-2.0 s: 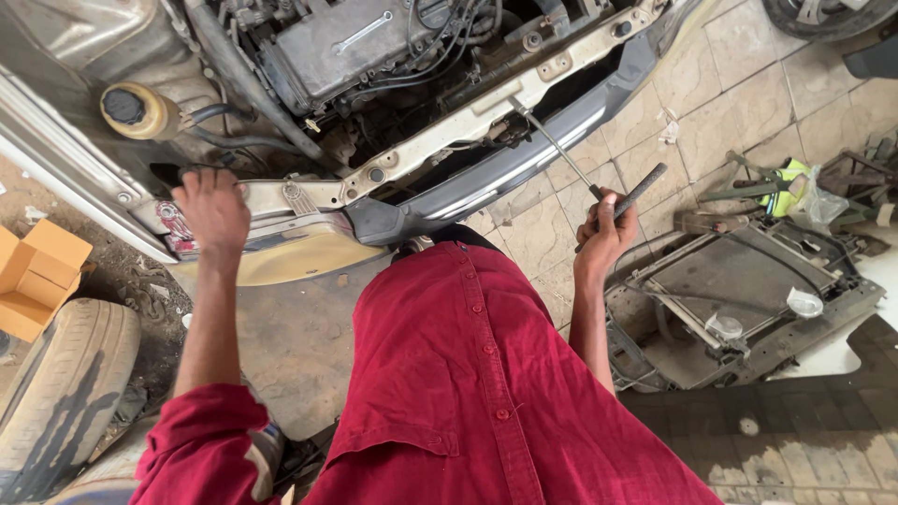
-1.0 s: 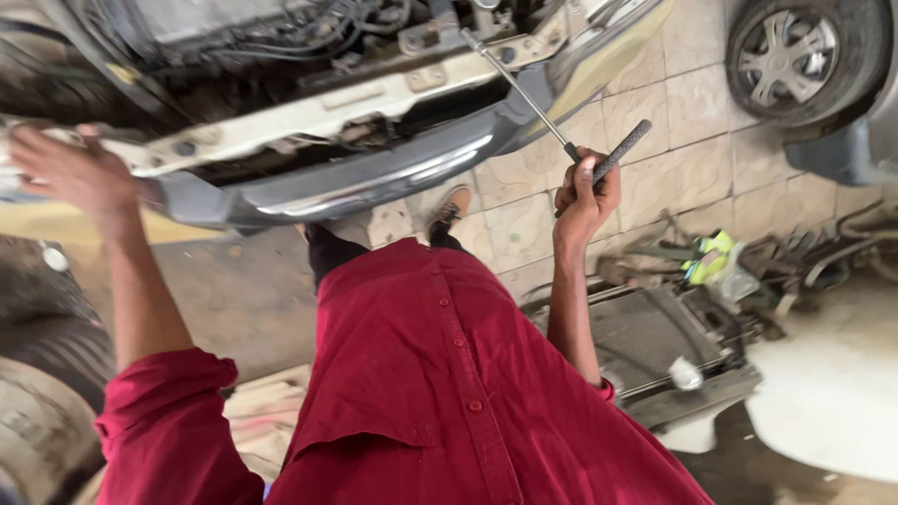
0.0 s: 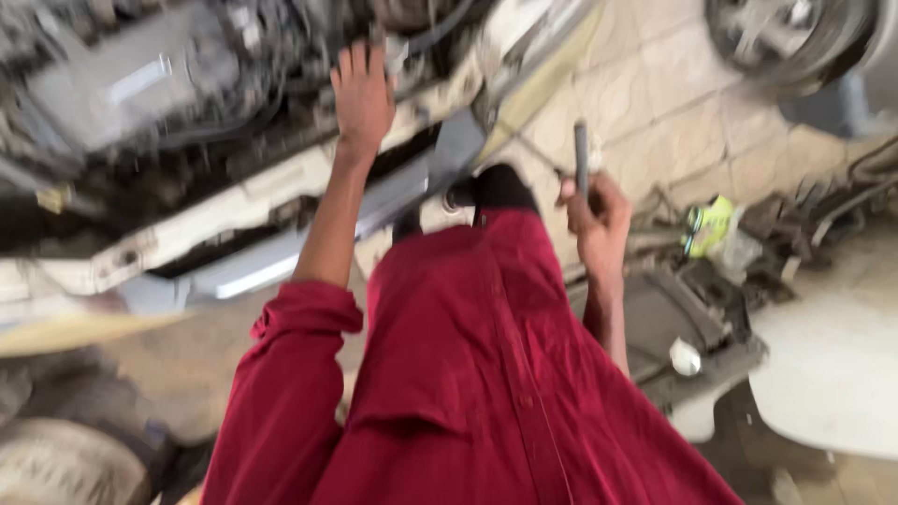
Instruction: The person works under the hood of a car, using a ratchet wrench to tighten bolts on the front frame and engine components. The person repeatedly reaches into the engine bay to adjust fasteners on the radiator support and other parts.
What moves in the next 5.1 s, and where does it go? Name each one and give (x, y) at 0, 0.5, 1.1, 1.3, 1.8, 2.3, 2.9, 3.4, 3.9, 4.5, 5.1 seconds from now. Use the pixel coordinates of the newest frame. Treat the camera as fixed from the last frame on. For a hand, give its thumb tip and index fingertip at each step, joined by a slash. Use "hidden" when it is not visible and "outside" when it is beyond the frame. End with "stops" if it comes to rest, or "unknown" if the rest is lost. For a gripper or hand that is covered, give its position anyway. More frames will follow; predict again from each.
T-handle socket wrench: (549, 161) (570, 65) outside (576, 3) (584, 27) (576, 51) (571, 63) (572, 56) (577, 55) (574, 69) (577, 59)
metal radiator cap: (394, 50) (402, 52) (379, 60) (375, 67) (374, 66) (372, 65) (385, 46) (397, 53) (403, 51) (398, 35) (393, 12)
left hand: (394, 69)/(383, 33) (407, 56)/(385, 33) (383, 51)/(354, 51) (362, 46)/(352, 61) (354, 36)/(353, 49) (348, 32)/(368, 56) (402, 34)/(372, 32) (393, 76)/(397, 39) (423, 52)/(399, 26) (404, 22)/outside (421, 11)/outside
right hand: (568, 183)/(564, 184) (600, 73)/(596, 79) outside outside (615, 11)/(620, 24) (611, 42)/(614, 54) (604, 59)/(605, 69) (598, 46)/(604, 55) (604, 45)/(609, 55) (601, 61)/(604, 73) (602, 56)/(608, 57)

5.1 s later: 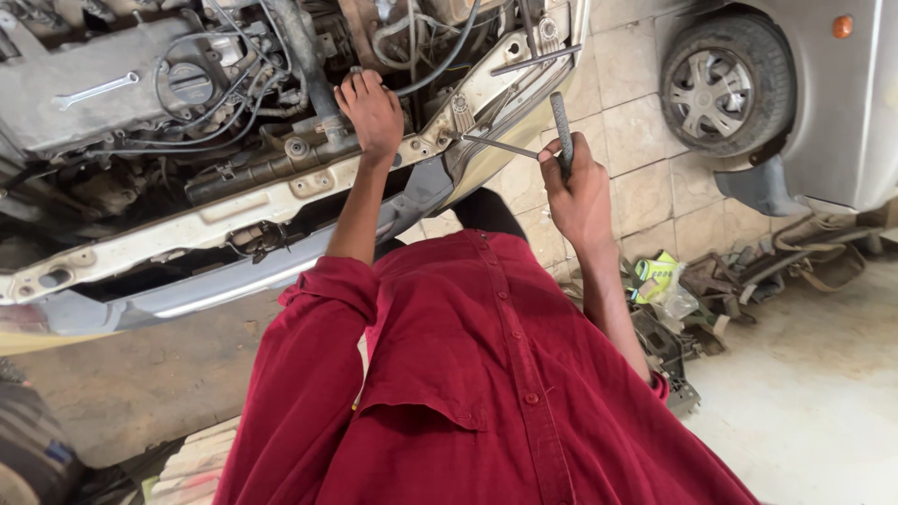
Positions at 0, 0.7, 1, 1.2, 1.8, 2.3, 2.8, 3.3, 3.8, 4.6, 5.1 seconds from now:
T-handle socket wrench: (525, 151) (532, 141) (528, 128) (521, 125) (517, 134) (495, 113) (469, 119) (500, 33) (385, 14) outside outside
metal radiator cap: (356, 74) (359, 92) (358, 91) (359, 90) (360, 86) (359, 97) stops
left hand: (385, 76)/(377, 64) (365, 67)/(306, 76) (369, 69)/(334, 60) (367, 66)/(334, 59) (384, 65)/(334, 65) (285, 133)/(258, 115) (299, 117)/(278, 116) (300, 128)/(283, 127) (304, 143)/(284, 136) (315, 147)/(290, 143) (315, 148)/(289, 144)
right hand: (547, 154)/(553, 154) (550, 143)/(546, 146) (552, 130)/(546, 133) (547, 128)/(541, 129) (538, 137)/(532, 135) (529, 132)/(510, 120) (495, 138)/(484, 131) (512, 37)/(506, 27) (386, 10)/(383, 4) outside outside

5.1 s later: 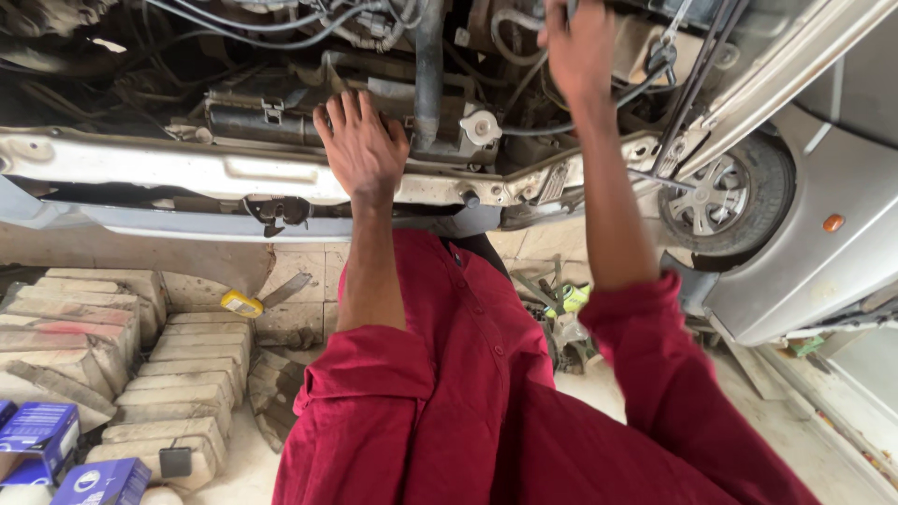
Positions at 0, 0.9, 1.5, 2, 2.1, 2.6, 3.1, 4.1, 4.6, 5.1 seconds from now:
T-handle socket wrench: (567, 8) (542, 33) (512, 24) (570, 45) (550, 42) (498, 12) (516, 31) (523, 125) (422, 99) (353, 99)
left hand: (386, 119)/(357, 93) (383, 119)/(353, 95) (385, 119)/(355, 95) (391, 119)/(361, 95) (392, 116)/(361, 90) (396, 116)/(365, 89) (399, 115)/(369, 89) (401, 112)/(375, 88) (362, 117)/(349, 88) (295, 101)/(278, 87)
right hand: outside/(540, 2) (530, 39)/(520, 36) (530, 29)/(517, 22) (593, 58)/(578, 45) (569, 45)/(555, 33) (479, 3)/(472, 20) (545, 43)/(528, 33) (545, 158)/(535, 153) (442, 109)/(430, 108) (324, 57)/(321, 56)

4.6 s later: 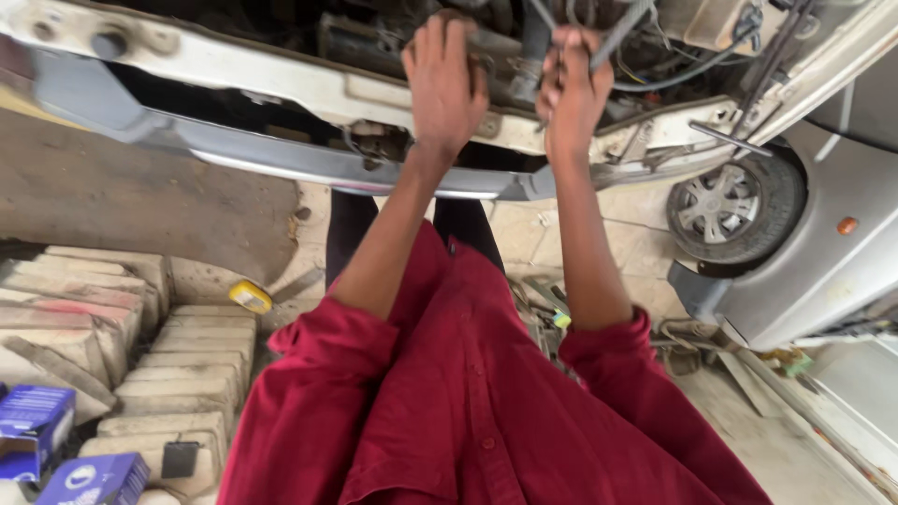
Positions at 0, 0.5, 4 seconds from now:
T-handle socket wrench: (558, 25) (517, 2) (615, 43)
left hand: (467, 61)/(462, 27) (416, 29)/(401, 15) outside
right hand: (579, 34)/(562, 36) outside (617, 46)/(632, 36)

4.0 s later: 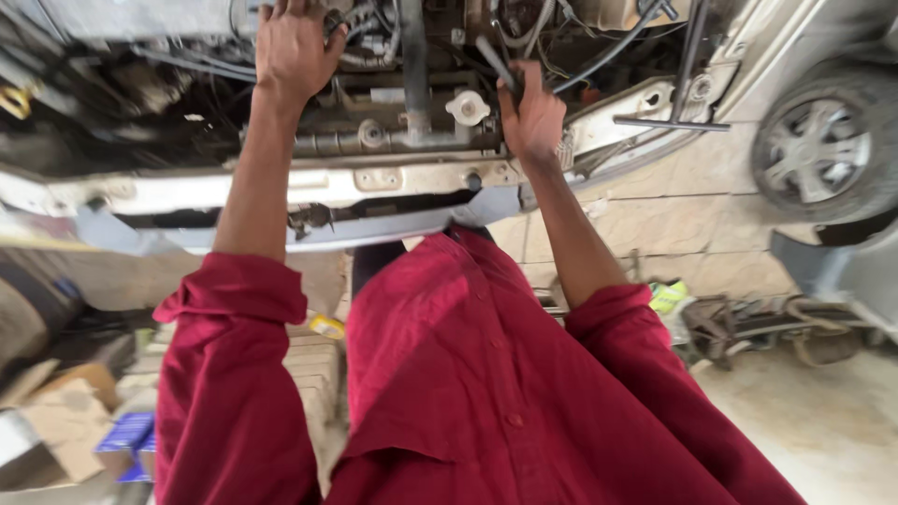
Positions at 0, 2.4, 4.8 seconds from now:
right hand: (502, 69)/(515, 54) (514, 81)/(523, 84) (511, 84)/(516, 90)

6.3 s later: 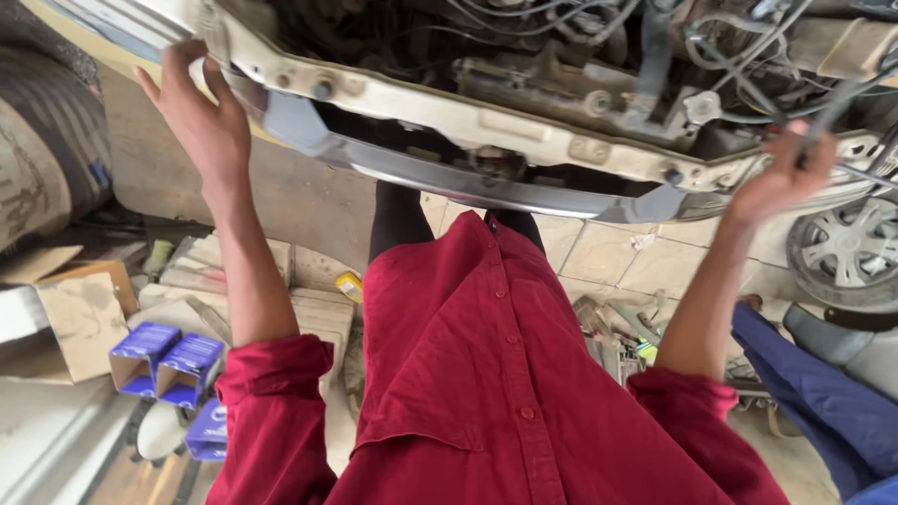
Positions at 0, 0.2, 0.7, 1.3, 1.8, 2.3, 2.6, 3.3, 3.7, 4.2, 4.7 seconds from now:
T-handle socket wrench: (775, 112) (772, 130) (457, 50) (470, 28) (444, 29) (451, 45) (458, 17) (454, 46) (472, 44) (500, 73) outside
left hand: (208, 63)/(199, 41) (220, 39)/(204, 7) (311, 21)/outside (302, 35)/(284, 13) (285, 30)/(286, 26) (417, 74)/(408, 37) (447, 100)/(439, 42) (455, 102)/(445, 117) (462, 89)/(444, 94) (449, 41)/(434, 63) (433, 25)/(406, 32)
right hand: (799, 125)/(794, 126) (791, 205)/(760, 209) (484, 58)/(490, 49) (479, 28)/(467, 30) (446, 33)/(447, 35) (453, 21)/(449, 21) (459, 15)/(449, 15) (457, 21)/(455, 29) (465, 31)/(475, 22) (541, 66)/(546, 47) (745, 222)/(777, 210)

